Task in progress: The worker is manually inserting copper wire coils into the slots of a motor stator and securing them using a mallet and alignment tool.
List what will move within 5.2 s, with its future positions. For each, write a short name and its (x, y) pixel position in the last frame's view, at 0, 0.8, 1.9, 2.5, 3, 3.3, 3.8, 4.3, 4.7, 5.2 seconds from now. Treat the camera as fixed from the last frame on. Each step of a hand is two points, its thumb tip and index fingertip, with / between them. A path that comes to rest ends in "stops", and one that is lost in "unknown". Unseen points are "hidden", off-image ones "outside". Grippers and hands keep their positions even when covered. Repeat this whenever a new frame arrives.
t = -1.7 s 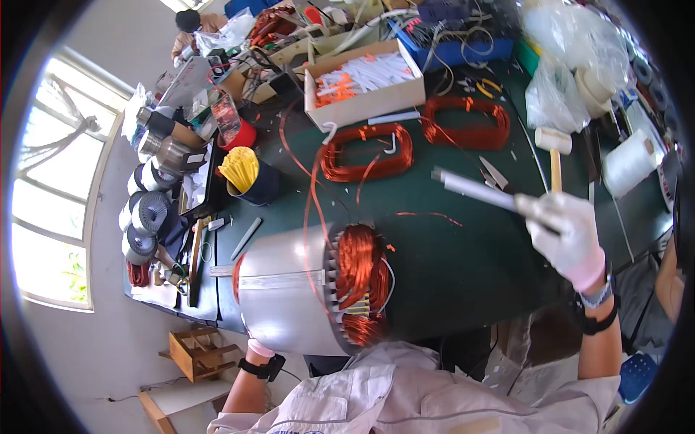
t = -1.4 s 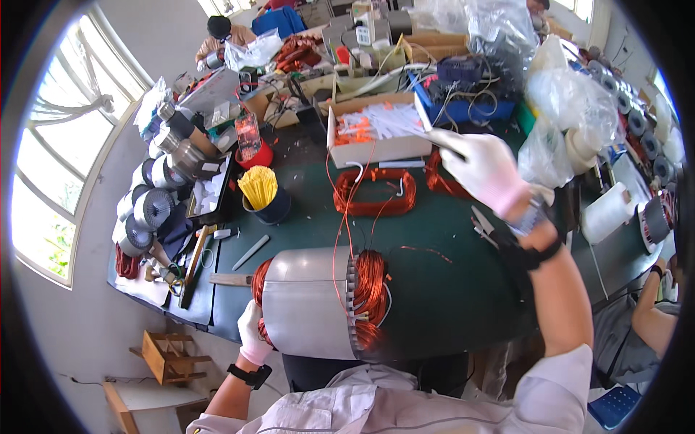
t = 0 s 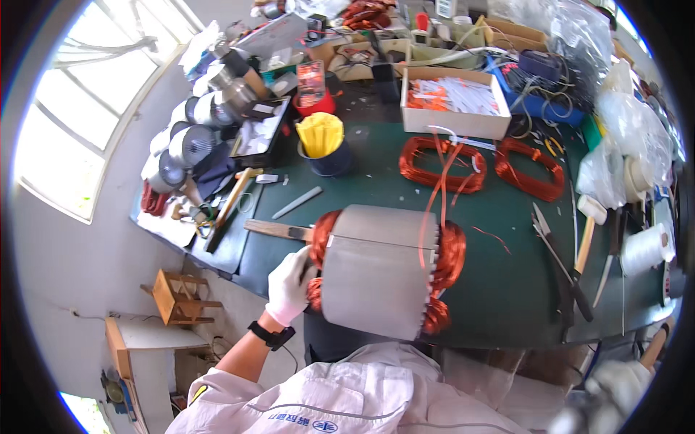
steel motor stator with copper windings: (380, 271) (337, 261) (426, 259) (419, 259) (381, 269) (405, 266) (427, 258) (436, 257) (435, 259) (423, 262)
metal slot pressing rod with black handle: (563, 269) (561, 262) (484, 285) (458, 280) (429, 280) (439, 276) (475, 280) (482, 278) (490, 284) (484, 299)
left hand: (308, 270)/(305, 252) (257, 263)/(275, 255) (278, 243)/(283, 205) (279, 253)/(285, 210) (252, 235)/(259, 192) (266, 242)/(272, 199) (276, 248)/(288, 204) (282, 247)/(291, 209) (280, 247)/(291, 210) (274, 250)/(284, 212)
right hand: (563, 376)/(579, 363) (568, 290)/(572, 271) (500, 314)/(471, 286) (452, 304)/(447, 283) (437, 286)/(443, 283) (435, 287)/(458, 286) (467, 297)/(494, 292) (480, 294)/(505, 291) (496, 305)/(521, 303) (488, 318)/(512, 307)

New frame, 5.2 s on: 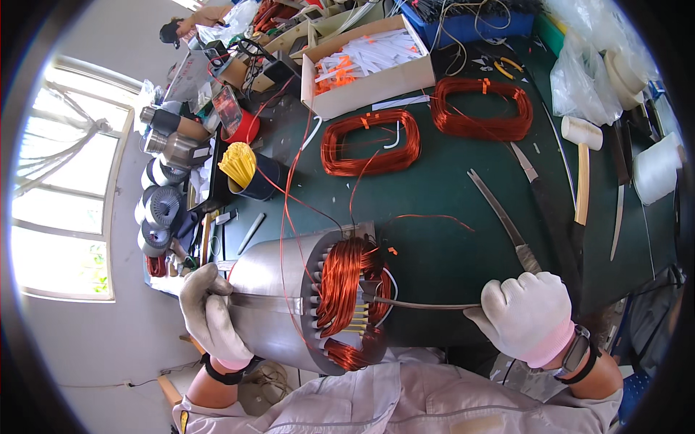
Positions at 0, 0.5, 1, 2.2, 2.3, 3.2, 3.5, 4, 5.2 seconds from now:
steel motor stator with copper windings: (302, 304) (299, 305) (323, 297) (314, 299) stops
metal slot pressing rod with black handle: (440, 307) (417, 298) (418, 297) (412, 325) (388, 333) (368, 348) (368, 348) (368, 348) hidden
thin yellow slot wedge: hidden hidden hidden hidden hidden hidden (220, 226) (376, 346) (339, 271)
left hand: (209, 299)/(207, 263) (209, 295)/(203, 259) (286, 302)/(278, 278) (301, 305)/(286, 280) (294, 300)/(282, 278) (228, 170)/(227, 171) (172, 264)/(170, 259) (277, 366)/(269, 359) (280, 288)/(278, 290)
right hand: (471, 312)/(497, 297) (448, 298)/(482, 297) (465, 283)/(493, 271) (473, 302)/(464, 280) (461, 303)/(451, 281) (494, 340)/(491, 339) (477, 373)/(464, 364) (353, 388)/(348, 389) (476, 298)/(468, 281)

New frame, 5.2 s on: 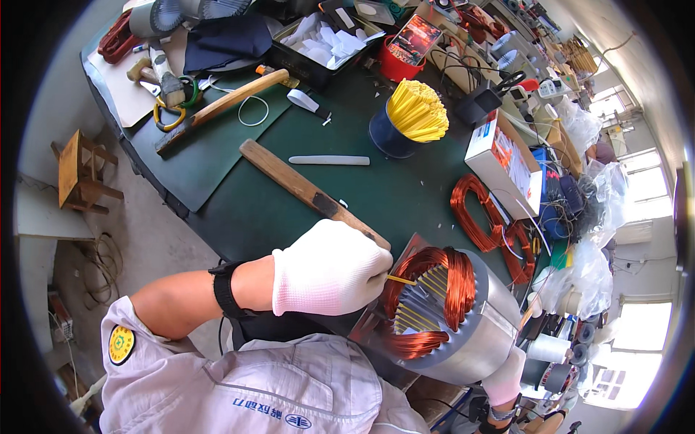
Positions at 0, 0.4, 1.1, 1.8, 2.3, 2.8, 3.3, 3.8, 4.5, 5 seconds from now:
steel motor stator with copper windings: (454, 315) (454, 315) (454, 315) (454, 315) (454, 315) (454, 315) (457, 315) (455, 317) (458, 327) (394, 257)
metal slot pressing rod with black handle: hidden hidden (476, 333) (474, 336) (510, 333) stops
thin yellow slot wedge: (400, 280) (393, 269) (374, 249) (380, 253) (383, 255) (403, 273) (424, 299) hidden hidden hidden
flat gray plastic stick: (329, 161) (329, 161) (329, 161) (329, 161) (344, 156) (378, 259) (404, 281) (397, 232) (385, 170) (385, 170)
left hand: (376, 272)/(369, 271) (370, 255)/(378, 253) (378, 253)/(358, 244) (372, 265)/(363, 256) (328, 162)/(325, 156) (354, 254)/(366, 245) (370, 270)/(378, 259) (390, 286)/(396, 259) (377, 243)/(385, 239) (309, 202)/(321, 177)
right hand: (482, 352)/(483, 341) (481, 345)/(484, 343) (474, 338)/(483, 341) (478, 347)/(487, 352) (512, 347)/(508, 345) (553, 323)/(537, 312) (541, 314)/(528, 305) (539, 349)/(538, 332) (477, 332)/(465, 332) (441, 292)/(436, 291)

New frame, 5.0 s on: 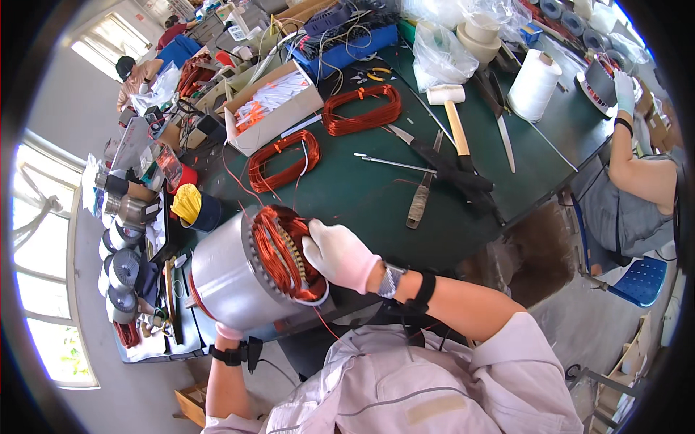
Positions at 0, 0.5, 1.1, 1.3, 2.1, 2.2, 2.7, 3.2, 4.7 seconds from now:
steel motor stator with copper windings: (250, 269) (239, 251) stops
white-headed mallet: (454, 119) (454, 119) (459, 101) (455, 61) (629, 330) (327, 269) (302, 215) (263, 184) (431, 215)
flat wooden stick with dark patch: (194, 301) (194, 301) (194, 301) (208, 298) (222, 336) (225, 333) (226, 315) (227, 306) (364, 245)
left hand: (235, 287)/(231, 269) (254, 307)/(252, 297) (285, 306)/(270, 296) (221, 302)/(207, 286) (253, 340)/(239, 334) (254, 337)/(240, 330) (249, 321)/(233, 319) (254, 317)/(237, 315) (419, 281)/(427, 258)
right hand: (304, 240)/(316, 238) (398, 182)/(400, 179) (472, 128)/(482, 116) (477, 105)/(481, 95) (508, 231)/(502, 224) (380, 307)/(395, 293) (350, 313)/(361, 306) (321, 352)/(333, 347) (455, 272)/(453, 247)

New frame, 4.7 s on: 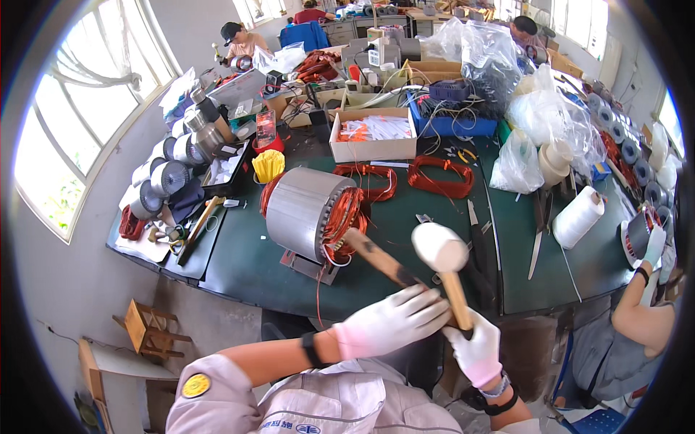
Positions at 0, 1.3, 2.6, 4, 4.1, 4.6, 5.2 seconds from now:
steel motor stator with copper windings: (309, 214) (309, 214) (309, 214) (303, 213) (308, 213) (316, 233) (325, 235)
metal stator cradle base: (308, 266) (308, 266) (308, 266) (313, 270) (312, 273) (309, 290) (321, 290)
white-headed mallet: (451, 280) (432, 263) (436, 224) (483, 214) stops
flat wooden stick with dark patch: (396, 271) (407, 270) (403, 286) (414, 240) (425, 231) (439, 240) (439, 240)
left hand: (416, 324)/(432, 309) (444, 311)/(441, 310) (436, 336)/(431, 336) (316, 294)/(316, 268) (325, 288)/(324, 265) (300, 294)/(282, 264) (309, 296)/(294, 264)
right hand: (446, 332)/(455, 312) (472, 298)/(482, 292) (471, 278)/(489, 269) (434, 293)/(429, 276) (447, 280)/(444, 263) (360, 289)/(384, 269) (384, 267)/(408, 234)

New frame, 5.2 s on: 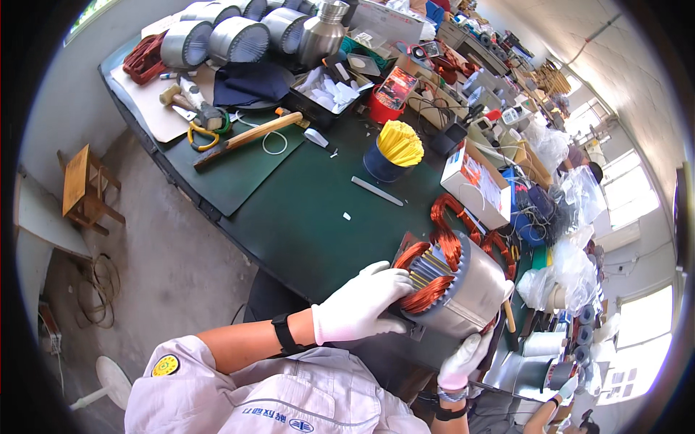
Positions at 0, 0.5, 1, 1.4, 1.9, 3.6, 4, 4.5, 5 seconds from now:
steel motor stator with copper windings: (456, 284) (418, 267) (457, 284) (457, 284) (457, 284) (457, 284) (457, 284) (457, 284) (414, 245)
white-headed mallet: (508, 309) (508, 309) (508, 309) (508, 309) (500, 312) (466, 305) (401, 331) (474, 349) (499, 369)
rounded wooden handle with black grip: (249, 137) (249, 137) (249, 137) (249, 137) (249, 137) (335, 253) (331, 274) (416, 329) (465, 333)
left hand: (405, 328)/(411, 292) (367, 303)/(373, 268) (496, 282)/(513, 268) (418, 215)/(438, 186) (370, 324)/(354, 310) (309, 272)/(292, 255) (301, 278)/(282, 260) (411, 373)/(430, 350) (374, 312)/(393, 299)
right hand: (482, 335)/(489, 309) (435, 328)/(452, 311) (460, 336)/(483, 315) (459, 255)/(452, 249) (500, 341)/(507, 332) (434, 367)/(447, 357) (409, 375)/(420, 371) (414, 375)/(414, 363) (453, 385)/(458, 372)

